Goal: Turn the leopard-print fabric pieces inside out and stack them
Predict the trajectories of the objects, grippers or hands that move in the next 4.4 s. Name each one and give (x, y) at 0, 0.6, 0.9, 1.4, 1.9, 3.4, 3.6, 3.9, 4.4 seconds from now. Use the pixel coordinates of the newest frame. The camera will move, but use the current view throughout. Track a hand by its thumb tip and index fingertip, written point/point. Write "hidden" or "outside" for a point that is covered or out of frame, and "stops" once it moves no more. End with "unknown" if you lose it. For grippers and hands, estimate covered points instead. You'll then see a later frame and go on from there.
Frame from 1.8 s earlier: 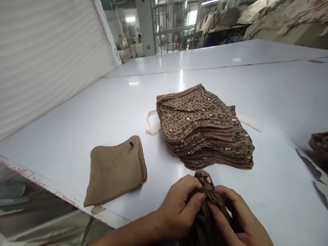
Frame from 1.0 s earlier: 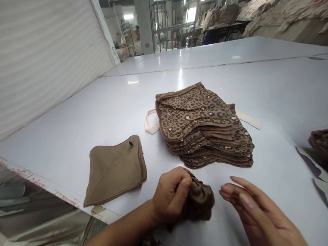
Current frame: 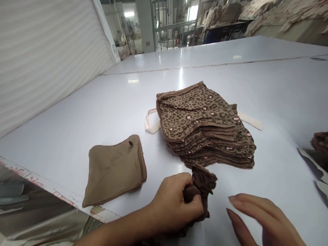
brown fabric piece with leopard-print inner side: (201, 193) (200, 209) (200, 216) (190, 202) (198, 213) (181, 223) (178, 224) (182, 197) (187, 223)
left hand: (198, 198)/(198, 197) (197, 217)/(196, 212) (200, 213)/(203, 214) (189, 191)/(189, 179) (200, 192)/(192, 208) (190, 187)/(179, 196) (191, 183)/(177, 194) (196, 198)/(194, 200) (191, 184)/(179, 201)
right hand: (229, 209)/(227, 195) (212, 205)/(204, 196) (218, 199)/(213, 192) (207, 195)/(197, 190) (210, 206)/(210, 198) (211, 207)/(200, 213) (204, 217)/(192, 212) (206, 197)/(198, 192) (208, 209)/(204, 230)

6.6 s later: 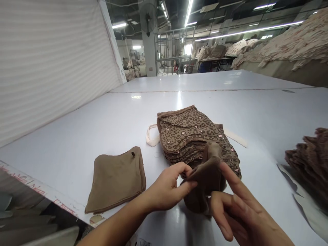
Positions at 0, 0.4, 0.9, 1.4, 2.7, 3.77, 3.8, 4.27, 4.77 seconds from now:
brown fabric piece with leopard-print inner side: (205, 181) (192, 210) (187, 206) (187, 204) (192, 193) (194, 218) (194, 218) (185, 207) (192, 210)
left hand: (199, 184)/(195, 183) (207, 185)/(192, 180) (184, 164)/(187, 176) (185, 165)/(184, 173) (198, 195)/(195, 192) (199, 206)/(200, 206) (201, 206)/(200, 208) (169, 171)/(169, 165) (165, 172)/(168, 173)
right hand: (232, 190)/(210, 164) (209, 183)/(202, 168) (212, 188)/(214, 180) unknown

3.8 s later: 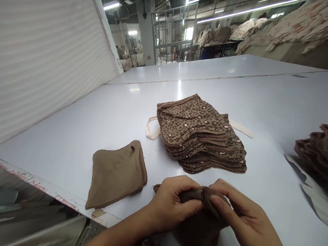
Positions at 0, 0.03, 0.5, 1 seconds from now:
brown fabric piece with leopard-print inner side: (200, 217) (200, 217) (190, 205) (196, 207)
left hand: (205, 204)/(206, 204) (207, 205)/(206, 206) (171, 167)/(171, 160) (167, 168)/(170, 168)
right hand: (213, 196)/(210, 202) (216, 194)/(215, 204) (207, 201)/(202, 203) (236, 190)/(229, 206)

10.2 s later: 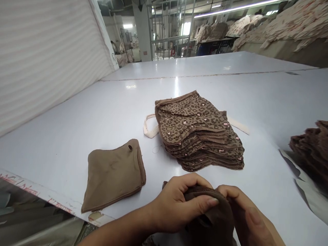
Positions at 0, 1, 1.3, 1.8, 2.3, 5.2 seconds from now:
brown fabric piece with leopard-print inner side: (209, 219) (202, 209) (201, 216) (214, 195) (215, 201) (208, 206)
left hand: (222, 202)/(215, 197) (198, 191)/(204, 197) (202, 180)/(206, 194) (189, 196)/(184, 195) (185, 187)/(177, 192) (190, 228)/(192, 191)

